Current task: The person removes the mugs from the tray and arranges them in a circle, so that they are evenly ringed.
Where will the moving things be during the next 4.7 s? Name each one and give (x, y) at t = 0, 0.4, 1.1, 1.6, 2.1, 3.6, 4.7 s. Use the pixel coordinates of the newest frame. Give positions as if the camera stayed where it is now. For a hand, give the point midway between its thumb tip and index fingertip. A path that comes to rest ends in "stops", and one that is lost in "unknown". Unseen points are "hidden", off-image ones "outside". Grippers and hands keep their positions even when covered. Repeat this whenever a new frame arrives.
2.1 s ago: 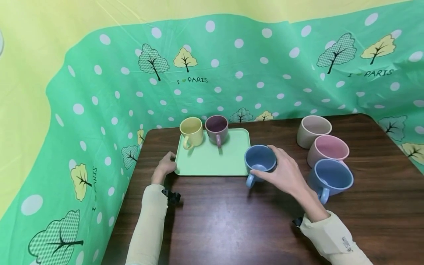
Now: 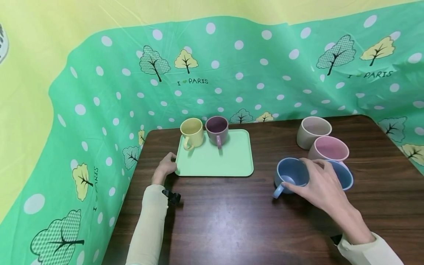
purple mug: (217, 130) (217, 130) (217, 130) (217, 130) (217, 130) (217, 129) (222, 137)
right hand: (299, 172) (303, 175) (303, 169) (303, 166) (272, 147) (228, 124) (231, 130)

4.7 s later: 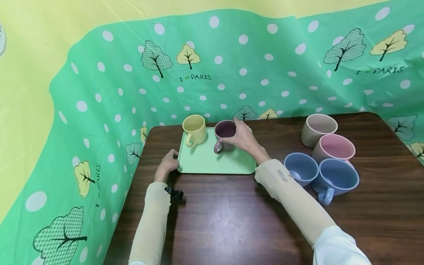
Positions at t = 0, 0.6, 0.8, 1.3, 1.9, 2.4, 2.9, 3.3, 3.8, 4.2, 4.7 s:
purple mug: (225, 135) (240, 138) (246, 140) (258, 144) (267, 146) (267, 147) (270, 149) (271, 150) stops
right hand: (234, 128) (250, 131) (256, 133) (269, 135) (277, 138) (277, 140) (281, 145) (282, 145) (279, 141) (261, 132) (230, 127)

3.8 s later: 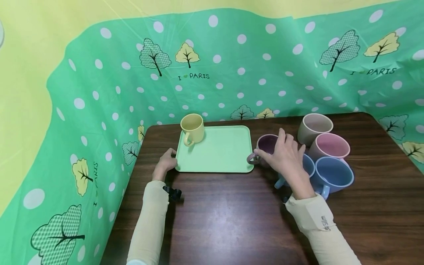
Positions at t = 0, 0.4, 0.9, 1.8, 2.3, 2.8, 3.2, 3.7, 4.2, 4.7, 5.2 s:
yellow mug: (193, 127) (193, 127) (193, 127) (193, 127) (193, 127) (193, 128) (195, 130) (195, 130) (196, 133) (201, 138) (214, 122)
right hand: (277, 140) (260, 130) (228, 126) (210, 126) (205, 124) (203, 123) (205, 124) (203, 124) (203, 127) (207, 133) (221, 116)

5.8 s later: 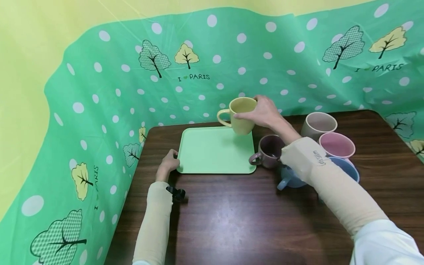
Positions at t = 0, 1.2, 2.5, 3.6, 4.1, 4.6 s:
yellow mug: (242, 114) (276, 124) (278, 129) stops
right hand: (251, 108) (285, 124) (286, 130) (307, 109) unknown

